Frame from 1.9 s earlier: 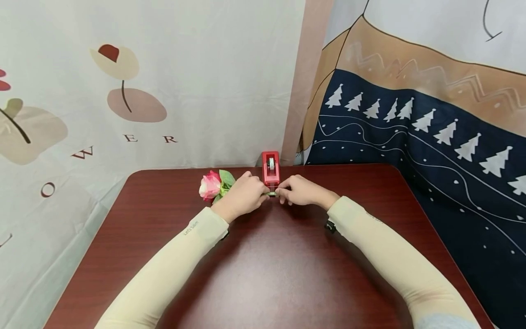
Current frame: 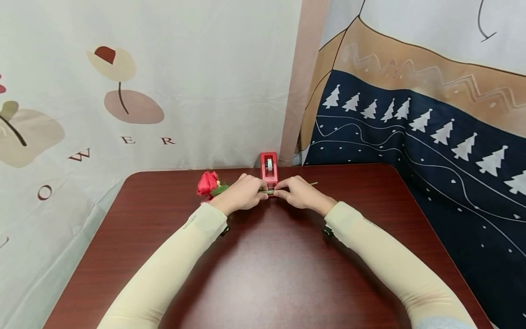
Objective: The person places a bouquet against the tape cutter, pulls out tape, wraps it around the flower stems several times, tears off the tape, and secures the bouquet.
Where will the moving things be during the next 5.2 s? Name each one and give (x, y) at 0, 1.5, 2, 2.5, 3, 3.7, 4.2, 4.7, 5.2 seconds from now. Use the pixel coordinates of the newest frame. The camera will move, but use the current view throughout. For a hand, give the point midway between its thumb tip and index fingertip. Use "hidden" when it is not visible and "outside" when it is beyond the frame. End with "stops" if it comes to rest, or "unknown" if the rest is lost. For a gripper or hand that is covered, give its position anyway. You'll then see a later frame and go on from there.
bouquet of red and pink roses: (224, 189) (225, 191) (224, 189) (224, 189) (224, 189) (227, 172) (244, 156) (247, 152) (247, 153)
left hand: (260, 196) (259, 207) (259, 206) (259, 206) (259, 206) (255, 190) (255, 187) (261, 184) (258, 188)

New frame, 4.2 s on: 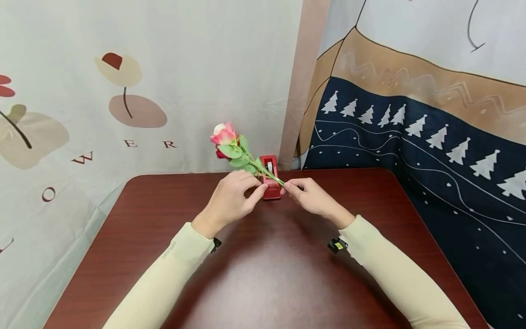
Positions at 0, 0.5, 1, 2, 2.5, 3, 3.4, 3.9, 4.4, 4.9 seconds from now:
bouquet of red and pink roses: (245, 159) (248, 156) (248, 156) (254, 152) (253, 153) (250, 152) (249, 154) (249, 155) (247, 158) (245, 160)

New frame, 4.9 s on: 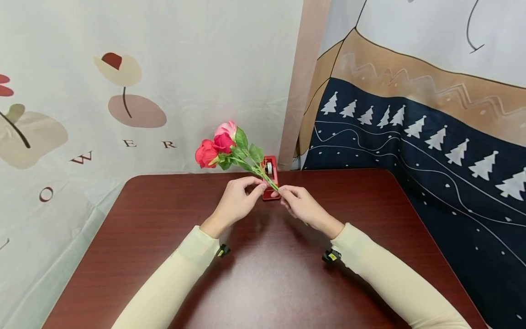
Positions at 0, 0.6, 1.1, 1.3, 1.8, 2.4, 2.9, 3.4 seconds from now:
bouquet of red and pink roses: (245, 160) (248, 160) (253, 157) (250, 157) (246, 160) (246, 158) (247, 161) (221, 167)
left hand: (259, 186) (259, 186) (257, 186) (257, 186) (258, 189) (258, 189) (253, 186) (218, 186)
right hand: (268, 195) (269, 199) (269, 195) (268, 196) (267, 196) (267, 194) (256, 206) (266, 208)

